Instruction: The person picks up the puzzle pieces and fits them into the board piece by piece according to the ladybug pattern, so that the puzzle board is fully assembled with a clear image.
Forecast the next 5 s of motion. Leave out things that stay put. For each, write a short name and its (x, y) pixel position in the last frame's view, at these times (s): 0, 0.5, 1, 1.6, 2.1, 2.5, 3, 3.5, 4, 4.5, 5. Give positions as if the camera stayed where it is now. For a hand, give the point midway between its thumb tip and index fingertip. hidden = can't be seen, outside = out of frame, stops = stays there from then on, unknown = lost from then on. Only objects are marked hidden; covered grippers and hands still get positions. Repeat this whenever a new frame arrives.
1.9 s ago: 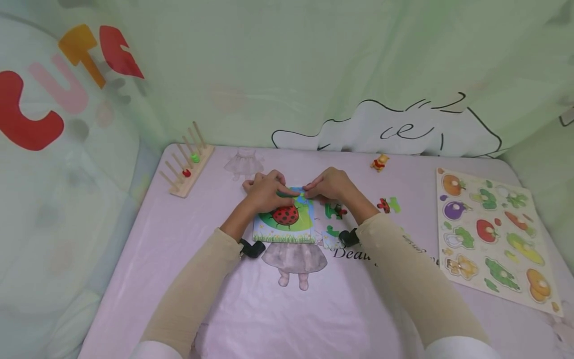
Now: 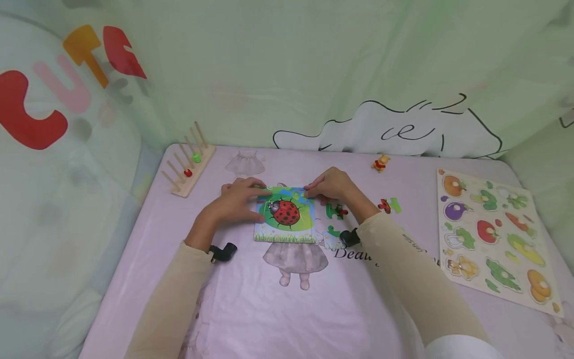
green jigsaw piece with ladybug head: (335, 210) (335, 210) (335, 210) (335, 210) (335, 210) (334, 211) (336, 210) (328, 208) (309, 205) (290, 206) (280, 208)
right hand: (319, 194) (319, 194) (320, 193) (345, 198) (352, 208) (353, 211) (355, 207) (346, 201) (327, 201) (314, 203) (304, 206)

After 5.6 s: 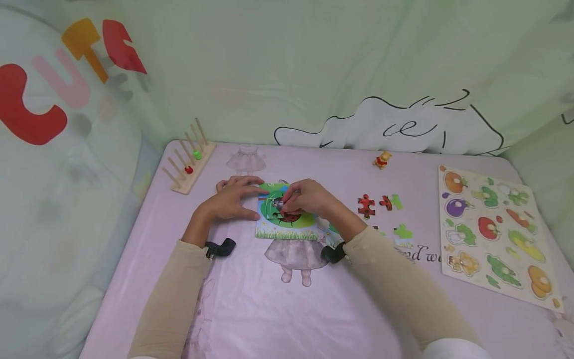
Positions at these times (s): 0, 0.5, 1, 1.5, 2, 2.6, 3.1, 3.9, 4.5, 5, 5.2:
right hand: (296, 206) (292, 207) (290, 207) (292, 205) (294, 201) (294, 201) (294, 200) (295, 202) (295, 202) (297, 198) (304, 196)

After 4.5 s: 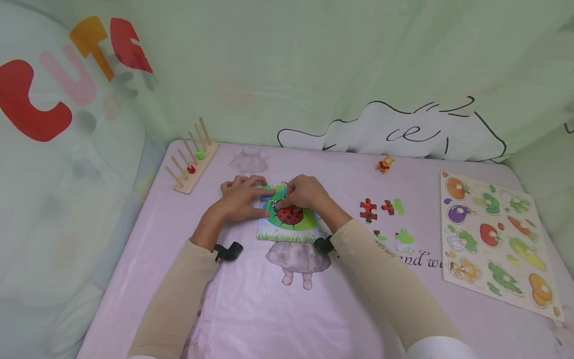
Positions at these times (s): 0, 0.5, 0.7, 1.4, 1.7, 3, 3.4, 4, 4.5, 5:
red black-spotted jigsaw piece: (369, 210) (369, 210) (369, 210) (369, 210) (369, 210) (369, 207) (361, 205) (330, 201) (311, 203) (298, 208)
right hand: (297, 204) (300, 200) (307, 198) (364, 196) (377, 202) (385, 209) (378, 201) (346, 196) (326, 195) (317, 200)

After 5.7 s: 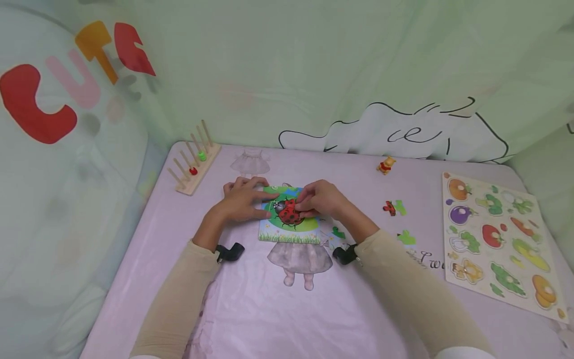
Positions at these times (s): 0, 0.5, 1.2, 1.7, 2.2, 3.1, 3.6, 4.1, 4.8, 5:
left hand: (289, 204) (288, 204) (291, 203) (299, 204) stops
right hand: (310, 206) (307, 207) (312, 205) (312, 205) (312, 206) (312, 206) (313, 206) (337, 201) (392, 197) (401, 200)

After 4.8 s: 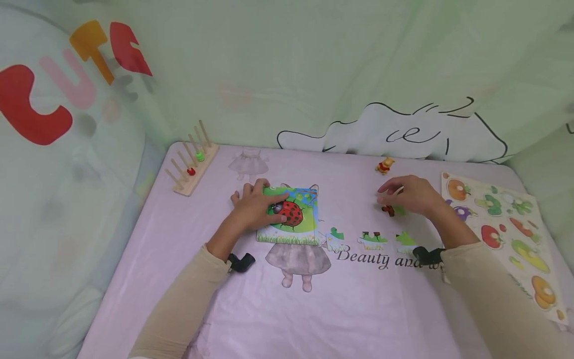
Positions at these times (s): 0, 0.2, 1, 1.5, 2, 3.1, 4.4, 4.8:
red and light green jigsaw piece: (393, 209) (393, 209) (394, 208) (388, 209) (372, 206) (324, 211) (305, 213) (305, 214)
right hand: (390, 197) (399, 200) (409, 206) (406, 202) (392, 200) (344, 204) (325, 209) (324, 210)

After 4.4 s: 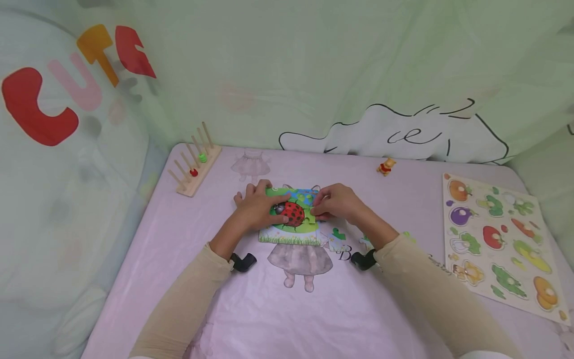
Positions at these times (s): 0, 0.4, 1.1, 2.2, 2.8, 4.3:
left hand: (302, 205) (302, 204) (302, 205) (314, 204) (316, 202) (289, 214)

